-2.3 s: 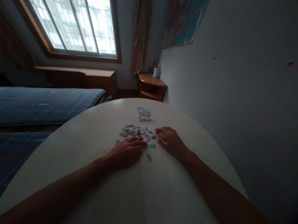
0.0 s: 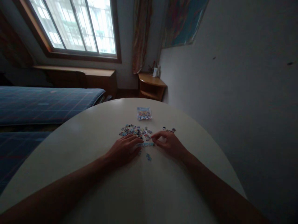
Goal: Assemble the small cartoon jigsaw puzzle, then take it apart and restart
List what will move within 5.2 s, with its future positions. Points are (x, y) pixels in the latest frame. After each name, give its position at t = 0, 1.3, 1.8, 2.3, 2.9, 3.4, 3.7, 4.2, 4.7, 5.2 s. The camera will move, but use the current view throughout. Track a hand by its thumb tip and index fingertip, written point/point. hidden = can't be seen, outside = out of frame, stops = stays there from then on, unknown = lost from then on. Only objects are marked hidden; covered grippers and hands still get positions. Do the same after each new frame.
small blue patterned puzzle piece: (152, 139) (150, 142) (147, 142) (145, 146) (144, 145) (151, 145) hidden hidden hidden hidden
left hand: (140, 147)/(143, 144) (141, 147)/(145, 145) (142, 149)/(148, 149) (143, 149)/(144, 148) (142, 146)/(141, 144) (141, 149)/(145, 148) stops
right hand: (153, 140)/(151, 138) (152, 145)/(150, 143) (149, 144)/(146, 141) (146, 146)/(145, 140) (146, 148)/(146, 144) (153, 148)/(151, 144) (152, 149)/(151, 144) (153, 149)/(152, 146) (151, 150)/(149, 147) (150, 149)/(149, 147)

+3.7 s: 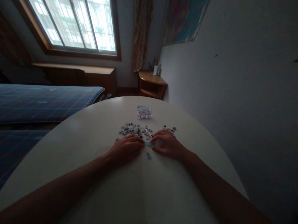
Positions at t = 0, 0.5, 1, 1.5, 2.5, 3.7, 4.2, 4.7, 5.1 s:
right hand: (153, 148)/(151, 143) (153, 148)/(152, 145) (151, 148)/(149, 145) (150, 148)/(149, 145) (151, 148)/(151, 146) (151, 150)/(155, 149) (150, 149)/(152, 147) (148, 149)/(150, 144) (147, 150)/(151, 145)

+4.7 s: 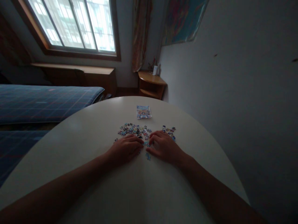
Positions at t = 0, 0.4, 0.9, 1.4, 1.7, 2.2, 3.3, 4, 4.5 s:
right hand: (148, 150)/(149, 145) (146, 151)/(150, 145) (151, 151)/(149, 144) (151, 149)/(148, 142) (151, 148)/(148, 142) (150, 151)/(150, 146) (150, 142)/(149, 142) (147, 147)/(145, 147) (148, 148)/(146, 145)

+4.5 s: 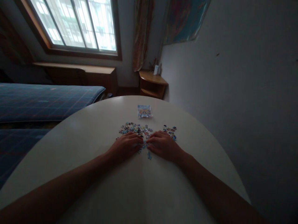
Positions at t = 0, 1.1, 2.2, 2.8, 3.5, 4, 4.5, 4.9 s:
left hand: (141, 145)/(144, 144) (142, 145)/(144, 145) (142, 149)/(144, 149) (138, 153)/(140, 154) (140, 157)/(141, 155) (139, 152)/(142, 153) (135, 144)/(139, 144) (138, 148)/(140, 147)
right hand: (149, 147)/(146, 144) (148, 145)/(148, 145) (149, 148)/(147, 148) (152, 160)/(151, 154) (151, 162)/(155, 155) (147, 165)/(145, 158) (148, 163)/(148, 156) (150, 161)/(148, 157)

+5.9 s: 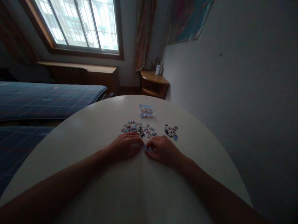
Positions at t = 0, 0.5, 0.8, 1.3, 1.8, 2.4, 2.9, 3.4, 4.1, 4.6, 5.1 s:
right hand: (147, 153)/(147, 149) (147, 153)/(145, 148) (146, 153)/(145, 149) (145, 152)/(142, 148) (145, 152)/(144, 147) (144, 153)/(143, 149) (145, 145)/(145, 145) (144, 148)/(145, 144) (145, 149)/(147, 152) (147, 153)/(146, 147) (146, 152)/(146, 149)

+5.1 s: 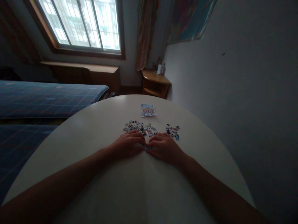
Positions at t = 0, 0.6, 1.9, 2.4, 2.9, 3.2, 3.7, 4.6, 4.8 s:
left hand: (144, 148)/(146, 147) (143, 152)/(146, 147) (132, 136)/(134, 132) (128, 131)/(129, 129) (134, 134)/(137, 129) (134, 134)/(136, 131) (131, 133)/(135, 132) (131, 133)/(138, 130) (136, 136)/(143, 134)
right hand: (147, 151)/(147, 148) (150, 150)/(148, 146) (158, 147)/(157, 145) (157, 146)/(155, 145) (156, 146)/(154, 144) (156, 146)/(154, 144) (157, 146)/(154, 144) (154, 148)/(153, 145) (151, 146)/(150, 143)

